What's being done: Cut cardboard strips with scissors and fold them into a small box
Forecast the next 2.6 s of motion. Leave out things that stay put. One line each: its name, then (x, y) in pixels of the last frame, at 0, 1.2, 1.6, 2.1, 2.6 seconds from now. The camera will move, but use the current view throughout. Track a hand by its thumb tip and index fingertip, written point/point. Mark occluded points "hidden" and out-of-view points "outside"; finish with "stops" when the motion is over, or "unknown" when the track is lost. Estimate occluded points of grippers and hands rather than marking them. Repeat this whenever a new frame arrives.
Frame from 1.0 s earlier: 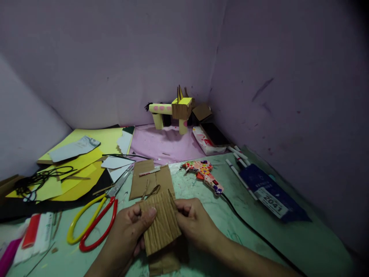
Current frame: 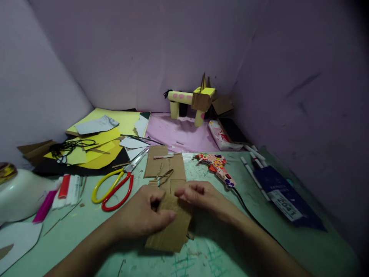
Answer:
folded brown cardboard strip: (171, 222) (176, 210) (179, 200) (172, 195) (178, 190)
left hand: (176, 217)/(168, 219) (155, 214)/(166, 218) (161, 204)/(172, 185) (168, 202)/(159, 215) (114, 196)/(122, 175)
right hand: (182, 195)/(177, 200) (182, 231)/(172, 200) (180, 201)/(182, 194) (172, 209)/(171, 197) (175, 199)/(174, 189)

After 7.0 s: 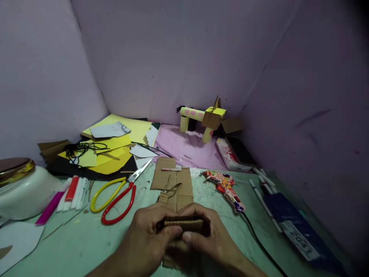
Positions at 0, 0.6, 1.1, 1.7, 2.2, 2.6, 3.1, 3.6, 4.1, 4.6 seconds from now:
folded brown cardboard strip: (182, 226) (181, 227) (185, 214) (171, 208) (177, 224) (182, 252) (180, 239) (179, 224) stops
left hand: (177, 229)/(184, 227) (172, 228)/(178, 239) (172, 237)/(180, 194) (158, 187)/(158, 206) (159, 214)/(171, 209) (160, 236)/(166, 234) (168, 232)/(174, 211) (159, 222)/(175, 210) (163, 213)/(175, 208) (162, 224)/(180, 200)
right hand: (183, 235)/(180, 224) (189, 233)/(178, 221) (192, 232)/(185, 187) (189, 223)/(186, 211) (188, 245)/(184, 252) (201, 257)/(187, 264) (200, 261)/(189, 266) (189, 225)/(189, 209) (187, 223)/(190, 214) (192, 224)/(194, 217)

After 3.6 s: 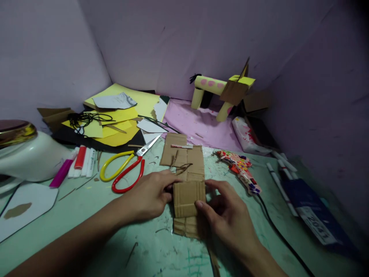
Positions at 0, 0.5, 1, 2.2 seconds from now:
folded brown cardboard strip: (189, 199) (189, 198) (193, 199) (206, 215)
left hand: (169, 195)/(185, 186) (173, 188)/(185, 184) (173, 198)/(192, 176) (141, 167)/(141, 162)
right hand: (199, 201)/(199, 186) (197, 199)/(200, 190) (204, 200)/(205, 194) (199, 179)/(193, 179)

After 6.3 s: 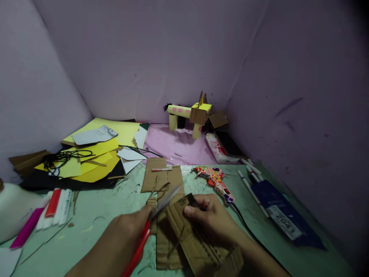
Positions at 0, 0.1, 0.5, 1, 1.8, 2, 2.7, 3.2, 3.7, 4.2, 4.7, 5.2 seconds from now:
folded brown cardboard strip: (196, 242) (199, 237) (186, 216) (188, 212) (183, 224) (176, 233) (173, 219) (175, 224) (178, 228) (171, 223) (172, 214) (175, 203)
scissors with red and yellow handles: hidden (130, 208) (113, 195) (110, 197) stops
right hand: (183, 211)/(183, 215) (186, 206)/(182, 206) (195, 194)/(190, 185) (204, 188)/(197, 182) (182, 220)/(180, 213) (188, 229)/(169, 228) (182, 215)/(174, 204) (175, 205)/(170, 218) (181, 203)/(180, 221) (174, 218)/(176, 227) (173, 208)/(172, 225) (177, 198)/(173, 213)

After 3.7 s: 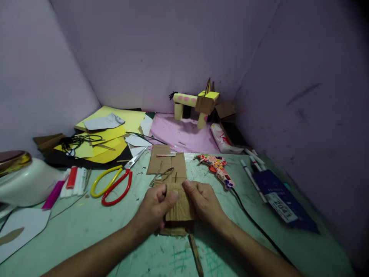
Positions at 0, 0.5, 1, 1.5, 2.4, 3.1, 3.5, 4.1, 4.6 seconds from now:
folded brown cardboard strip: (179, 203) (174, 198) (174, 191) (177, 183) (178, 180) (178, 182) (176, 185) (168, 198) (169, 199)
left hand: (180, 191)/(177, 201) (170, 179)/(168, 197) (165, 172)/(166, 191) (164, 174)/(167, 197) (154, 168)/(149, 185) (166, 188)/(165, 189) (161, 180)/(157, 175) (173, 197)/(172, 186) (175, 197)/(175, 186)
right hand: (183, 183)/(181, 199) (176, 193)/(177, 203) (176, 186)/(174, 201) (179, 178)/(175, 192) (182, 176)/(178, 187) (181, 177)/(178, 190) (178, 181)/(176, 191) (179, 202)/(173, 200) (179, 197)/(176, 200)

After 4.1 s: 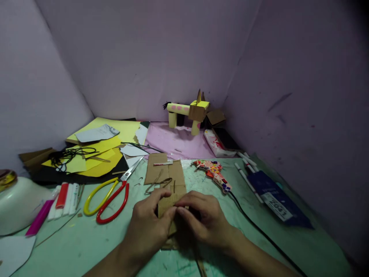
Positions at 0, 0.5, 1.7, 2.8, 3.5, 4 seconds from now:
folded brown cardboard strip: (169, 208) (170, 209) (176, 198) (176, 213) (177, 207) (180, 206)
left hand: (173, 206)/(172, 195) (176, 206)/(176, 194) (167, 194)/(170, 182) (169, 198)/(168, 177) (168, 225)/(176, 184) (178, 217)/(175, 213)
right hand: (181, 210)/(174, 209) (180, 206)/(177, 209) (185, 206)/(179, 177) (185, 242)/(198, 220) (181, 205)/(181, 190) (178, 205)/(180, 204)

